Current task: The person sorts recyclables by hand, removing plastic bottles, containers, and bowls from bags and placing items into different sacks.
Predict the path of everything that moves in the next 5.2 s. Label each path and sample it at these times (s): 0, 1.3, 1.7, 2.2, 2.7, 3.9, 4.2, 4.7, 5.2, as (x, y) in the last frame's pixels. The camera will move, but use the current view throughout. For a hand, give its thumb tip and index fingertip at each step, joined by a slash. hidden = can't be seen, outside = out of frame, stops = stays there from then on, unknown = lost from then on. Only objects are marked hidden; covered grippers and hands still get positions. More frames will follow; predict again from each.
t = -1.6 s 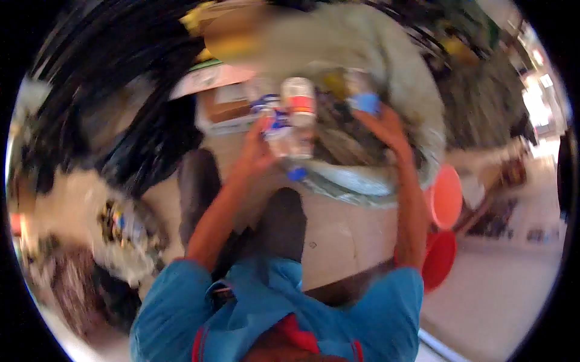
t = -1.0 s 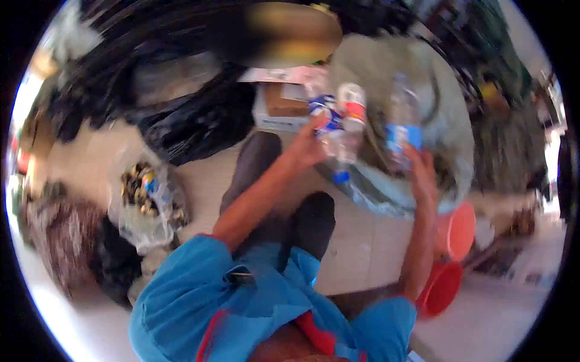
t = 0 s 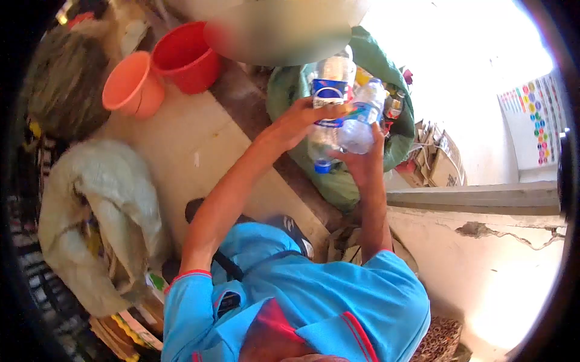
clear bottle with dark blue label: (327, 109) (335, 91) (335, 91) hidden hidden hidden hidden hidden hidden
bottle with red and white label: (342, 65) (336, 91) stops
water bottle with light blue label: (362, 118) (374, 122) (374, 122) (374, 122) (374, 122) hidden hidden hidden hidden
green woven sack: (340, 122) (340, 122) (354, 109) (379, 101) (350, 106) (355, 109) (353, 104) (354, 90) (347, 95)
left hand: (339, 107)/(342, 102) (302, 105)/(301, 89) (291, 79)/(289, 82) (284, 49)/(286, 55) (284, 86)/(286, 89) (287, 78)/(289, 78) (299, 88)/(297, 86) (298, 84)/(298, 85) (292, 97)/(292, 91)
right hand: (377, 124)/(350, 116) (407, 103)/(423, 104) (433, 91)/(432, 94) (489, 72)/(485, 79) (406, 81)/(415, 57) (410, 136)/(414, 133) (385, 105)/(389, 107) (421, 41)/(422, 37) (345, 59)/(343, 70)

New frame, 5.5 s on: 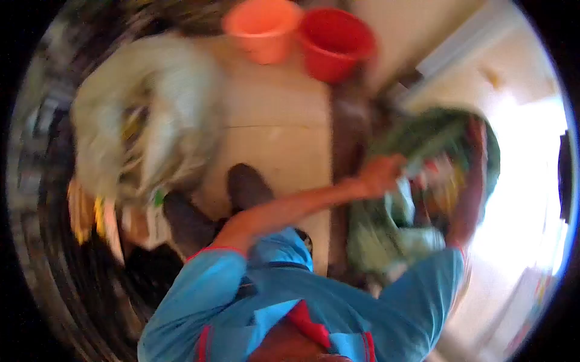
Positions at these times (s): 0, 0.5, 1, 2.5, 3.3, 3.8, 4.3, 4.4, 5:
green woven sack: (421, 192) (370, 155) stops
large beige woven sack: (148, 118) (148, 118) (148, 136) (160, 131) (176, 123) (168, 122) (159, 130) stops
clear rectangular plastic container: hidden hidden hidden hidden (90, 119) (90, 119) (90, 119) (90, 119) (96, 137)
left hand: (399, 173)/(398, 162) (133, 161)/(130, 153) (148, 188)/(149, 184) (142, 161)/(134, 152) (121, 66)/(111, 67) (126, 73)/(123, 82) (143, 146)/(123, 124) (147, 153)/(124, 125) (139, 160)/(120, 143)
right hand: (463, 121)/(465, 107) (330, 70)/(331, 67) (150, 147)/(150, 139) (181, 86)/(186, 67) (205, 34)/(215, 42) (150, 48)/(161, 42) (147, 99)/(130, 88) (144, 100)/(129, 89) (151, 100)/(125, 107)

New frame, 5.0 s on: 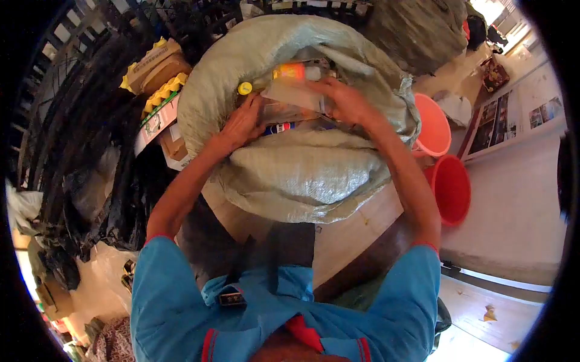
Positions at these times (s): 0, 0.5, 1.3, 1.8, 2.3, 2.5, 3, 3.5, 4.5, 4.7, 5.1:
clear rectangular plastic container: (292, 98) (285, 97) (280, 103) (274, 103) (274, 100) (263, 89) (278, 98) (273, 110) (92, 204) stops
large orange-label bottle with yellow cap: (285, 109) (285, 109) (285, 109) (285, 109) (285, 109) (285, 109) (285, 109) (285, 109) (285, 109) (267, 112) (270, 108)
left hand: (263, 126)/(267, 95) (265, 113)/(276, 86) (277, 120)/(269, 90) (272, 113)/(261, 88) (251, 105)/(248, 89) (240, 97)/(236, 83) (257, 113)/(263, 112) (263, 125)/(283, 121) (99, 223)/(93, 217) (103, 218)/(96, 214) (102, 217)/(95, 210)
right hand: (333, 109)/(311, 82) (315, 114)/(299, 80) (294, 88)/(299, 91) (297, 84)/(301, 87) (315, 105)/(319, 104) (326, 124)/(327, 120) (319, 82)/(317, 85) (318, 96)/(318, 97) (299, 106)/(301, 95) (289, 113)/(281, 90) (293, 124)/(288, 96)

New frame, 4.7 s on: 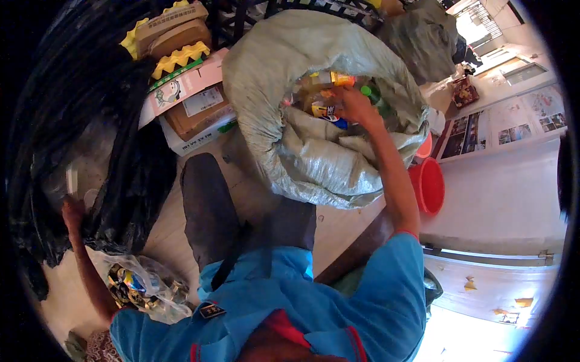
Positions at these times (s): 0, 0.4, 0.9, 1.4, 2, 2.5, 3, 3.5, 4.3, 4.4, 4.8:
large orange-label bottle with yellow cap: (324, 104) (323, 101) (342, 102) (450, 182) (400, 305) (404, 300) (394, 342) stops
Pepsi bottle with blue cap: (341, 124) (341, 124) (341, 124) (341, 124) (332, 125) (324, 125) (320, 112) (298, 101) (84, 173) (107, 159) (391, 240)
left hand: (78, 201)/(69, 196) (78, 200)/(68, 190) (78, 206)/(70, 195) (157, 118)/(157, 99) (332, 136)/(343, 127) (321, 152)/(342, 135) (314, 129)/(314, 103) (311, 109)/(297, 90) (82, 182)/(78, 169) (110, 168)/(104, 150) (383, 240)/(384, 208)
right hand: (338, 110)/(334, 88) (335, 119)/(330, 93) (353, 114)/(361, 88) (442, 196)/(454, 186) (396, 310)/(396, 316) (411, 292)/(417, 293) (347, 122)/(351, 120) (360, 166)/(369, 158) (376, 172)/(379, 163) (383, 178)/(385, 167) (388, 278)/(413, 236)

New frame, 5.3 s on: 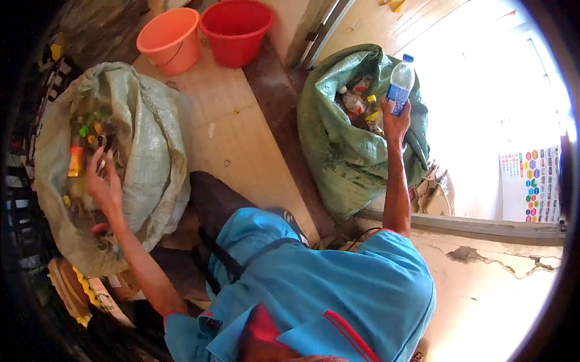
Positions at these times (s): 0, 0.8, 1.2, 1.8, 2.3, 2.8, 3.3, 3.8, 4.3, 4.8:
tea bottle with orange cap: (68, 161) (68, 161) (68, 161) (109, 143) (93, 150) (107, 123) (106, 171) (405, 130) (366, 124) hidden
small clear bottle with yellow label: hidden hidden hidden (99, 206) (97, 182) (91, 190) (114, 150) (360, 105) (345, 107) hidden
left hand: (109, 158)/(102, 148) (138, 176)/(124, 160) (139, 177)/(123, 161) (135, 173)/(129, 165) (99, 170)/(110, 174) (110, 180)/(94, 171) (111, 173)/(98, 146) (390, 127)/(373, 78) (308, 124)/(306, 117) (89, 163)/(85, 158)
right hand: (382, 102)/(400, 98) (266, 95)/(266, 82) (97, 143)/(94, 134) (131, 138)/(122, 129) (110, 148)/(93, 128) (147, 85)/(148, 65) (114, 136)/(111, 127) (418, 105)/(392, 86) (363, 106)/(366, 110) (304, 57)/(300, 54)

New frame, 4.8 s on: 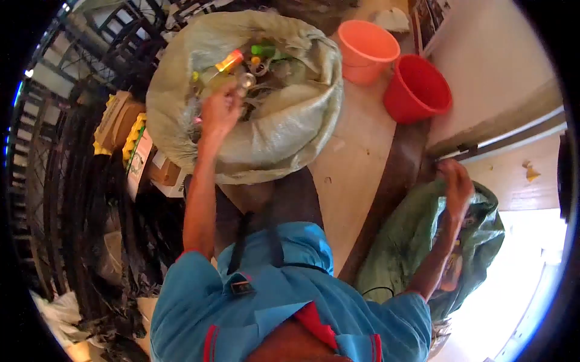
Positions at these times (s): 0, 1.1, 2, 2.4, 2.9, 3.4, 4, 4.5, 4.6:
translucent plastic cup: hidden (252, 126) (238, 127) (241, 135) (252, 131) (174, 151) (105, 265) (118, 277) (119, 276)
white plastic bowl with clear lid: hidden (280, 115) (257, 95) (249, 111) (257, 103) (240, 90) (233, 99) (231, 98) (227, 100)
left hand: (234, 89)/(234, 82) (246, 134)/(237, 121) (237, 148)/(231, 117) (243, 149)/(228, 117) (255, 147)/(247, 117) (193, 165)/(163, 134) (109, 263)/(95, 271) (132, 282)/(131, 281) (130, 285)/(126, 285)
right hand: (450, 166)/(448, 161) (285, 114)/(289, 102) (266, 86)/(287, 87) (257, 121)/(279, 114) (277, 121)/(289, 120) (264, 107)/(267, 107) (258, 117)/(254, 114) (268, 124)/(259, 119) (263, 128)/(255, 123)

